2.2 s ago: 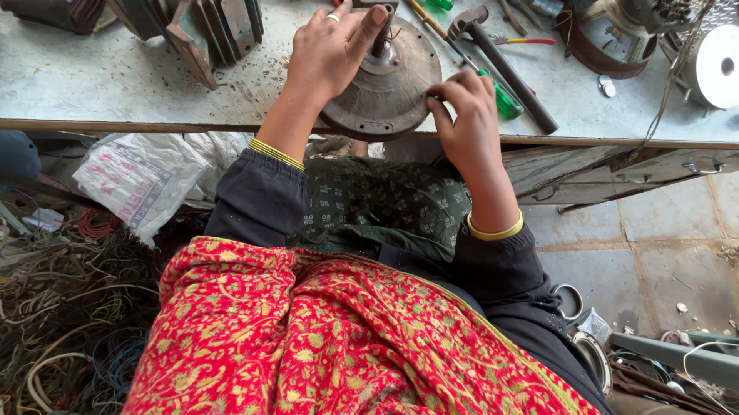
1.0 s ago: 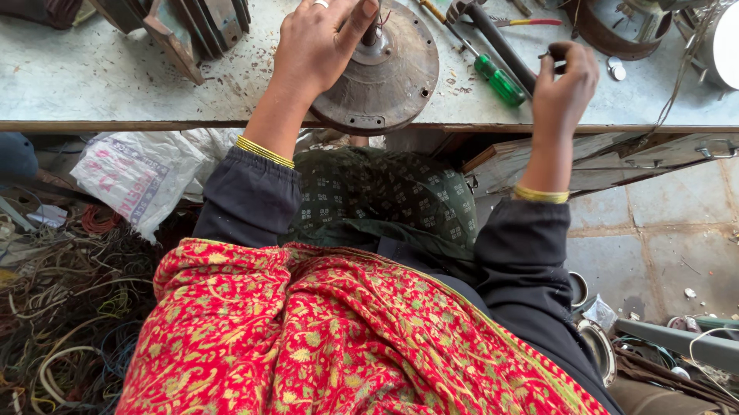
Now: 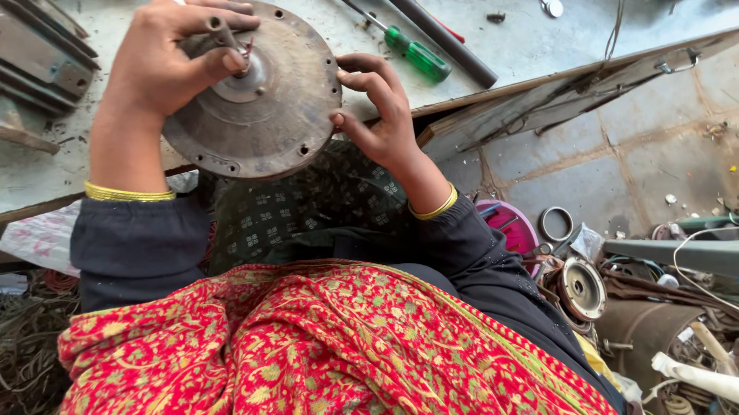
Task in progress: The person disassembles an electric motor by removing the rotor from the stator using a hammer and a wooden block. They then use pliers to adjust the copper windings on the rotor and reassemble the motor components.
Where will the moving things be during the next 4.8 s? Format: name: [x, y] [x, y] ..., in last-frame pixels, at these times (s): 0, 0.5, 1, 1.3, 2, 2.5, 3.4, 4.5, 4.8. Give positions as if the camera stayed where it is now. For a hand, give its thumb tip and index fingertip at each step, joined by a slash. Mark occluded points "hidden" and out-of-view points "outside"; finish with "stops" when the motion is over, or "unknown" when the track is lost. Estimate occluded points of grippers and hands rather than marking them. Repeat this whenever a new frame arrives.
fan motor housing with shaft and copper stator: [254, 92] [254, 87] [275, 85] [271, 86] [253, 90] [253, 74] [272, 71] [273, 69] [268, 74]
claw hammer: [445, 40] [445, 40] [445, 40] [445, 40] [411, 20] outside [407, 52] [455, 32] [451, 33]
left hand: [241, 72]/[241, 26] [240, 69]/[218, 0] [266, 136]/[216, 36] [269, 129]/[213, 48] [242, 51]/[278, 31] [220, 15]/outside [230, 20]/[230, 11] [228, 15]/[235, 3] [263, 46]/[234, 4]
right hand: [329, 113]/[340, 77] [349, 96]/[352, 70] [336, 132]/[344, 43] [339, 125]/[347, 40] [413, 30]/[416, 15] outside [406, 133]/[420, 81] [452, 45]/[463, 12] [436, 39]/[446, 14]

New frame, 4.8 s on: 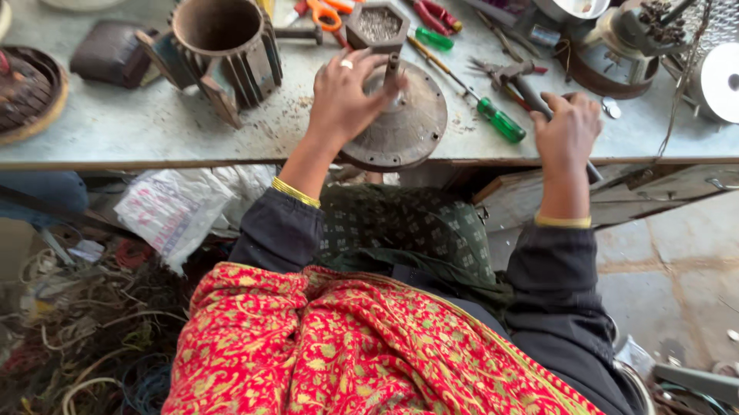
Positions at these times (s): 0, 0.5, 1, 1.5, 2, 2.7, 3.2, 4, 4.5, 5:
fan motor housing with shaft and copper stator: [393, 113] [401, 109] [406, 90] [376, 68] [383, 58] [378, 61] [353, 63] [340, 76] [339, 72] [341, 67]
round dark motor cover with bearing: hidden [446, 133] [445, 91] [407, 67] [412, 70] [417, 70] [429, 86] [456, 131] [454, 132] [447, 129]
pink rotor ring: hidden hidden hidden hidden hidden [396, 60] [363, 59] [344, 73] [343, 70] [345, 64]
claw hammer: [540, 111] [584, 114] stops
left hand: [403, 91]/[381, 62] [403, 79]/[377, 64] [366, 62]/[392, 50] [337, 65]/[349, 48] [414, 107]/[373, 6] [397, 60]/outside [343, 63]/[336, 17] [277, 72]/[273, 58] [302, 101]/[277, 71] [297, 84]/[284, 54]
right hand: [526, 114]/[538, 96] [429, 151]/[446, 119] [432, 120]/[475, 62] [412, 74]/[424, 27] [420, 39]/[430, 3] [441, 15]/[439, 8] [484, 73]/[490, 51] [496, 158]/[527, 131] [476, 177]/[517, 156] [474, 173]/[500, 153]

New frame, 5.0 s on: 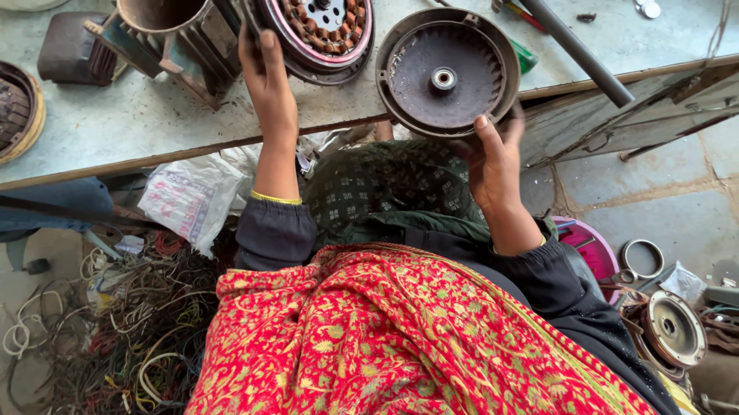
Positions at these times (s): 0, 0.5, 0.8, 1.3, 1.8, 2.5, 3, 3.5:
fan motor housing with shaft and copper stator: [316, 21] [315, 22] [309, 8] [299, 7] [295, 6] [296, 7] [318, 58] hidden
round dark motor cover with bearing: [447, 74] [445, 83] [493, 78] [624, 15] [641, 2] [612, 32] [443, 118] [402, 162]
pink rotor ring: [320, 16] [319, 17] [314, 2] [304, 5] [300, 3] [301, 3] [323, 54] hidden
left hand: [268, 51]/[251, 18] [262, 53]/[255, 32] [255, 49]/[248, 34] [245, 52]/[242, 33] [242, 52]/[242, 31] [244, 49]/[239, 25] [242, 85]/[226, 67] [351, 171]/[357, 152]
right hand: [482, 121]/[511, 93] [477, 132]/[488, 100] [522, 137]/[536, 102] [630, 66]/[660, 42] [632, 57]/[690, 32] [616, 96]/[658, 58] [505, 169]/[500, 123] [463, 209]/[459, 150]

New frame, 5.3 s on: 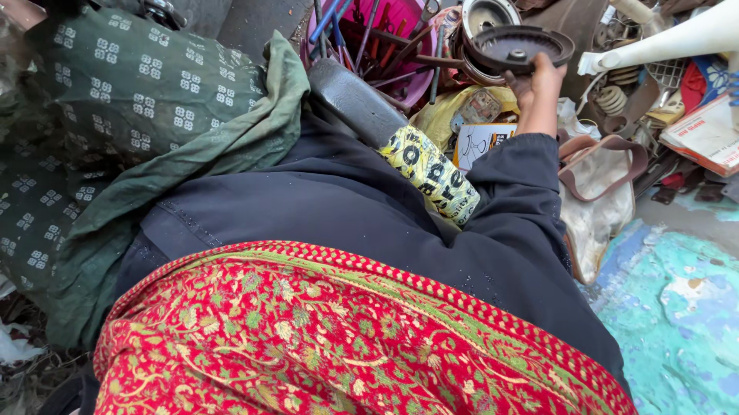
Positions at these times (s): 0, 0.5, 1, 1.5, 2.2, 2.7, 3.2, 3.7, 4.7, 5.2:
round dark motor cover with bearing: [520, 50] [517, 38] [522, 41] [487, 57] [510, 72] [492, 63] [478, 49] [474, 82] stops
left hand: [19, 291]/[10, 251] [47, 278]/[32, 241] [61, 272]/[46, 239] [72, 263]/[59, 231] [88, 247]/[83, 222] [89, 249]/[84, 223] [92, 248]/[87, 221] [78, 273]/[67, 245] outside outside
right hand: [537, 51]/[551, 47] [532, 46]/[543, 35] [542, 53]/[573, 26] [516, 63]/[540, 25] [519, 86]/[516, 72] [491, 106]/[491, 96] [486, 103]/[494, 85] [498, 63]/[510, 48] [276, 89]/[260, 59] [214, 144]/[191, 118]

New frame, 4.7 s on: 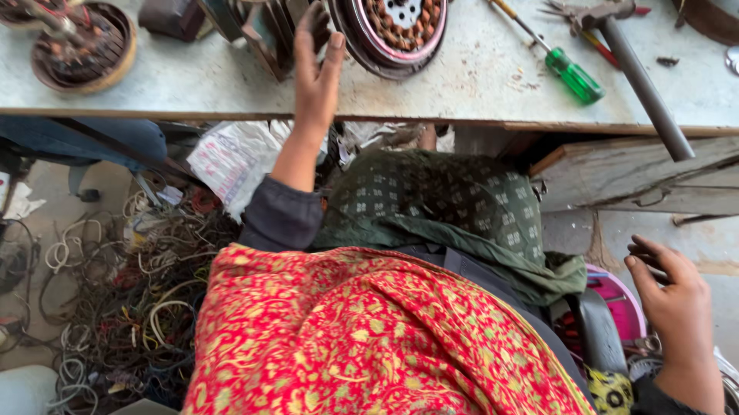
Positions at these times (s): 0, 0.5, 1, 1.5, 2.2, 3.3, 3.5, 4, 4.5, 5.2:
fan motor housing with shaft and copper stator: [393, 21] [391, 5] [388, 3] outside [392, 0] outside stops
pink rotor ring: [397, 16] [395, 0] outside outside outside outside stops
claw hammer: [637, 76] [637, 76] [629, 60] [632, 59] [626, 68] [622, 44] [630, 4] outside outside outside
left hand: [338, 48]/[315, 6] [370, 48]/[356, 19] [365, 43]/[346, 15] [343, 20]/[337, 10] outside outside outside outside outside outside
right hand: [630, 259]/[637, 241] [552, 243]/[555, 223] [620, 108]/[641, 82] [624, 83]/[647, 55] [625, 84]/[645, 54] [597, 92]/[638, 48] [597, 68]/[664, 9] [609, 28]/outside [635, 38]/outside [570, 42]/outside

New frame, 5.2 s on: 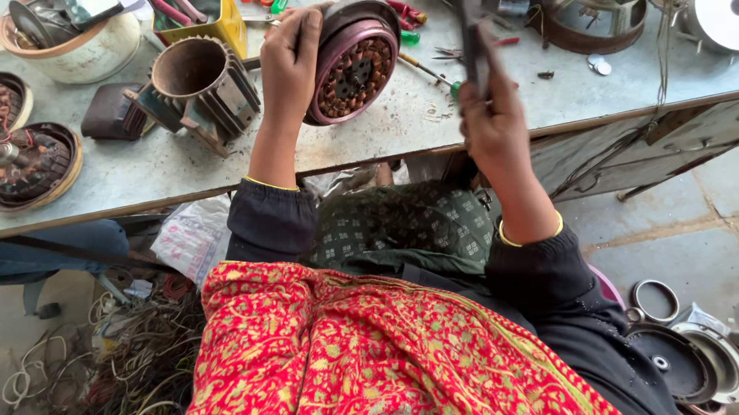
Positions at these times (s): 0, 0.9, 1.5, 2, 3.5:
fan motor housing with shaft and copper stator: [353, 65] [355, 66] [348, 69] [363, 67] [370, 66]
pink rotor ring: [356, 71] [358, 72] [351, 79] [366, 74] [378, 81]
claw hammer: [476, 58] [510, 63] [521, 70] stops
left hand: [314, 14]/[318, 13] [317, 21]/[321, 9] [322, 20]/[323, 12] [345, 19]/[346, 18] [358, 26]/[353, 31]
right hand: [465, 90]/[486, 33] [498, 61]/[496, 43] [362, 53]/[358, 25] [399, 40]/[394, 15] [394, 64]/[401, 25]

